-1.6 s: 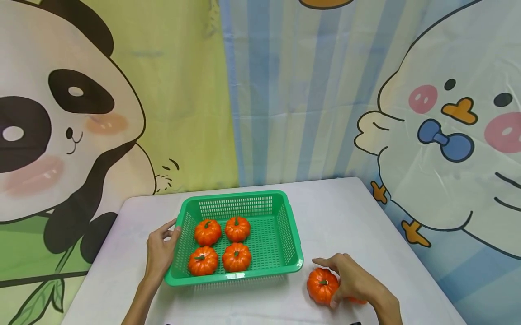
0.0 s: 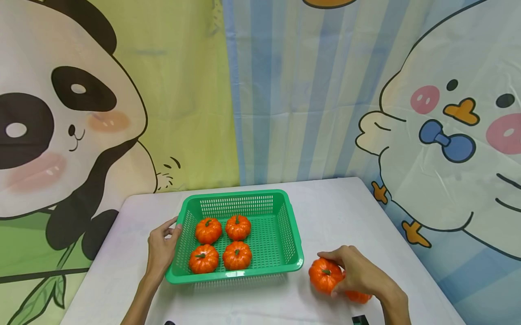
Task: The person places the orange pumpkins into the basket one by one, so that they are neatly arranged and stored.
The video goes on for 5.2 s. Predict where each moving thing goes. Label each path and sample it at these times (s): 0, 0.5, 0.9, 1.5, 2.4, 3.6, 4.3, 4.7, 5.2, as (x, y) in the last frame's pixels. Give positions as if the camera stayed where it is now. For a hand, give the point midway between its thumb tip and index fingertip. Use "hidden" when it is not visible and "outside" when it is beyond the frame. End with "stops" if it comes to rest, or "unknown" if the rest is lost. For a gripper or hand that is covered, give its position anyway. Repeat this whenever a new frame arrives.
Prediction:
small orange pumpkin: (326, 275) (325, 271) (325, 268) (326, 265) (317, 259) (305, 250) (293, 246) (286, 246) (281, 245)
right hand: (320, 278) (320, 275) (321, 272) (322, 268) (312, 262) (300, 251) (289, 247) (283, 247) (277, 246)

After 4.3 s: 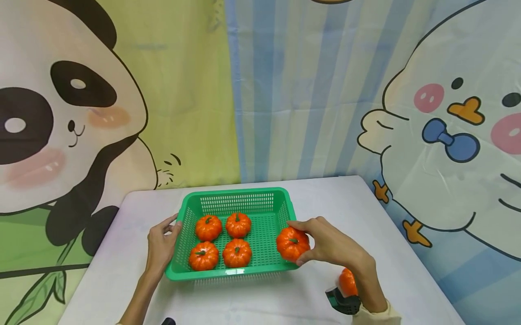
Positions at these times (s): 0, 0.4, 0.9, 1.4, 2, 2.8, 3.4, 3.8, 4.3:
small orange pumpkin: (293, 245) (286, 245) (281, 244) (277, 244) (274, 245) (272, 246) (270, 248) stops
right hand: (289, 246) (283, 245) (278, 244) (273, 245) (270, 245) (268, 247) (267, 254) (267, 258) (267, 259)

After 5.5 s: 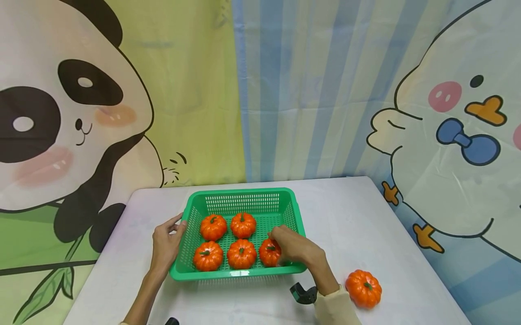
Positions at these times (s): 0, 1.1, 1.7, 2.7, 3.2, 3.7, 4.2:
right hand: (273, 260) (271, 249) (280, 242) (310, 246) (322, 250) (337, 259) (348, 266)

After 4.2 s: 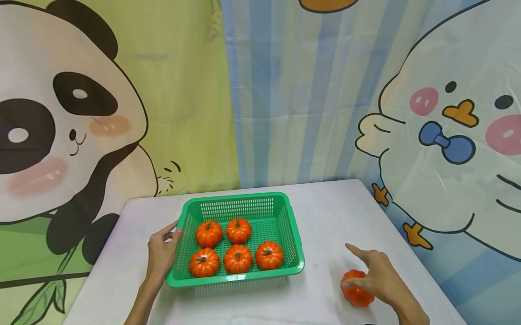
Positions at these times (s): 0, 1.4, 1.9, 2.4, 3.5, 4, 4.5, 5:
small orange pumpkin: (357, 288) (357, 288) (358, 287) (356, 283) (346, 273) (342, 260) (335, 252) (329, 249)
right hand: (343, 265) (355, 289) (355, 289) (354, 285) (342, 274) (339, 263) (331, 256) (326, 253)

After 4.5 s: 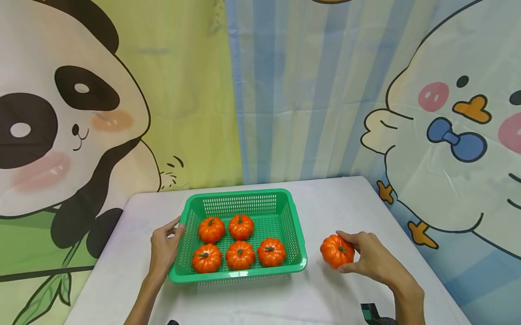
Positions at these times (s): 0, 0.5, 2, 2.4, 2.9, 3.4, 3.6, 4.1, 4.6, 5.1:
small orange pumpkin: (338, 252) (333, 249) (319, 236) (313, 234) (308, 233) (301, 230) (298, 230) (292, 229) (287, 227) (282, 226)
right hand: (333, 254) (329, 251) (316, 236) (311, 235) (305, 233) (299, 232) (296, 232) (290, 231) (286, 228) (280, 227)

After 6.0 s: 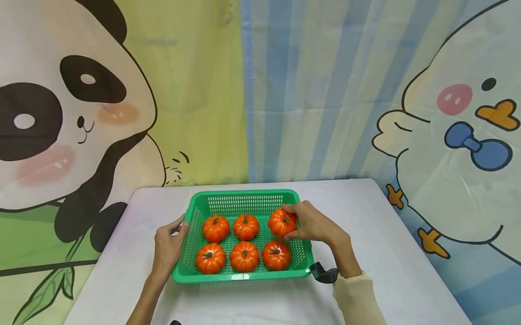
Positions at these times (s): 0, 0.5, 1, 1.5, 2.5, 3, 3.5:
small orange pumpkin: (283, 223) (279, 222) (277, 223) (275, 224) stops
right hand: (280, 225) (275, 225) (273, 224) (274, 232) (275, 234) (276, 235) (274, 220)

